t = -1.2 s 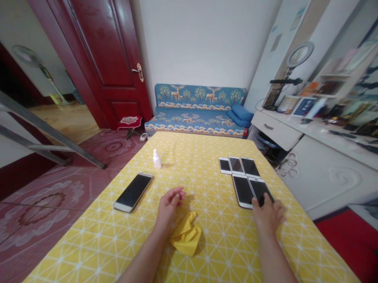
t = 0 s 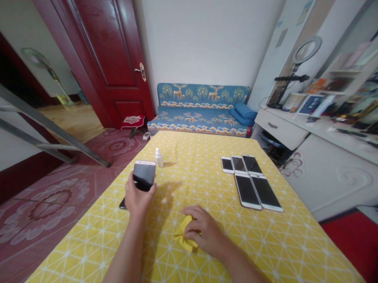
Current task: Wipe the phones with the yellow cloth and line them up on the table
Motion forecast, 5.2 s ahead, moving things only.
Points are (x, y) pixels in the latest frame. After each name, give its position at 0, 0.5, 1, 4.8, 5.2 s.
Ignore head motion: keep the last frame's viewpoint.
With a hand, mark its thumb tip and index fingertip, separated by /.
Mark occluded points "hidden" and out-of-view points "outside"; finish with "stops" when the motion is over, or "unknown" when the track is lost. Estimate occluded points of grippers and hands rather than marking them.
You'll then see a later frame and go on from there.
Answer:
gold smartphone: (143, 178) (183, 191) (194, 201) (189, 225) (185, 229)
yellow cloth: (186, 233) (217, 196) (204, 204) (193, 207) (202, 198)
left hand: (155, 182)/(134, 171) (185, 196)/(185, 188) (186, 192)/(202, 197) (189, 197)/(199, 199) (192, 211)/(204, 220)
right hand: (186, 235)/(185, 237) (224, 195)/(222, 194) (211, 204)/(205, 199) (202, 211)/(194, 202) (210, 201)/(204, 189)

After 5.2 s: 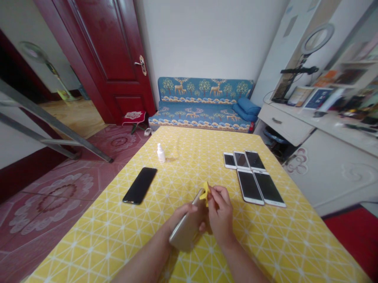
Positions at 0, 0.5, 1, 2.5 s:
gold smartphone: (188, 222) (184, 209) (188, 208) (209, 194)
yellow cloth: (205, 193) (188, 208) (175, 213) (185, 243)
left hand: (195, 206)/(207, 215) (181, 191)/(196, 184) (184, 190)/(196, 189) (201, 206)/(202, 188)
right hand: (212, 196)/(207, 185) (196, 210)/(184, 205) (180, 213)/(171, 205) (205, 204)/(205, 189)

